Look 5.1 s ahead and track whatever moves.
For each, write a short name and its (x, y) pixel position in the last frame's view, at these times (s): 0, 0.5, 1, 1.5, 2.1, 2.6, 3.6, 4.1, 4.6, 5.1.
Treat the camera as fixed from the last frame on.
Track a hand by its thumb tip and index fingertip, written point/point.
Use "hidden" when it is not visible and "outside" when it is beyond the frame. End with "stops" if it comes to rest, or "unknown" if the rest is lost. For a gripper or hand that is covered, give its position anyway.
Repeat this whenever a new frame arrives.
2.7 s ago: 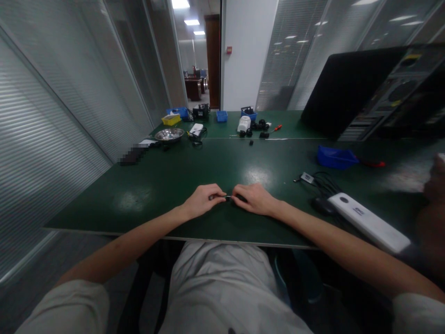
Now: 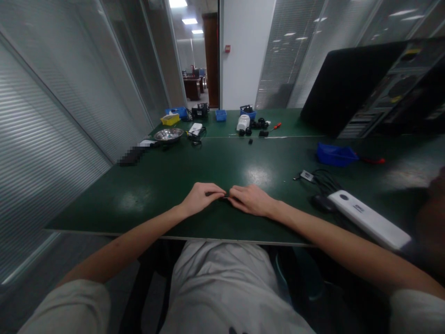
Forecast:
thin metal-tipped hand tool: (230, 197) (230, 199) (231, 199) (232, 199) (232, 199) (232, 198) (232, 198) (231, 198) (233, 192) (243, 182)
small black plastic part: (226, 196) (223, 197) (222, 197) (203, 186) (132, 167) (149, 161) hidden hidden hidden hidden
small black plastic part: hidden hidden hidden hidden hidden hidden hidden hidden (172, 164) (236, 185)
left hand: (223, 195)/(226, 195) (221, 194)/(223, 196) (223, 200)/(226, 197) (200, 189)/(203, 185) (132, 170)/(131, 166) (148, 162)/(150, 159) (146, 162)/(149, 160) (147, 162)/(149, 161) (172, 163)/(172, 163) (235, 187)/(234, 185)
right hand: (230, 201)/(233, 200) (231, 202)/(232, 200) (232, 202)/(233, 201) (232, 202)/(234, 200) (232, 201)/(234, 200) (232, 201)/(233, 200) (232, 201)/(233, 200) (232, 201)/(233, 200) (233, 194)/(234, 194) (243, 185)/(244, 186)

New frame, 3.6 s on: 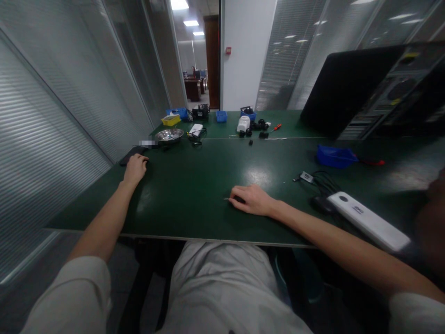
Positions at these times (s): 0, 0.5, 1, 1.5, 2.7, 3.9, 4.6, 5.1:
thin metal-tipped hand tool: (232, 199) (231, 198) (233, 192) (243, 183) (240, 187) stops
small black plastic part: hidden hidden (172, 165) (235, 186) (235, 189) (232, 186) (232, 187) (155, 161)
left hand: (147, 162)/(149, 161) (147, 162)/(150, 161) (173, 164)/(173, 163) (235, 187)/(234, 186) (234, 189)/(238, 188) (227, 181)/(234, 184) (232, 189)/(236, 186) (157, 163)/(157, 159)
right hand: (232, 202)/(233, 201) (232, 201)/(233, 200) (233, 195)/(234, 194) (243, 185)/(244, 186) (239, 189)/(241, 189) stops

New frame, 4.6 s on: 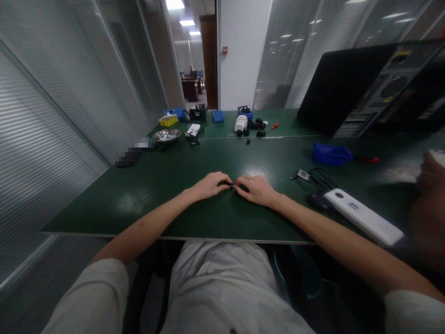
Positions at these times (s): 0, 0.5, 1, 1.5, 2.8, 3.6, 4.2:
small black plastic part: (230, 186) (153, 162) (141, 162) hidden hidden hidden hidden
small black plastic part: hidden hidden hidden hidden hidden (221, 188) (230, 193)
left hand: (230, 188)/(233, 185) (154, 164)/(155, 160) (140, 163)/(140, 160) (139, 163)/(140, 159) unknown

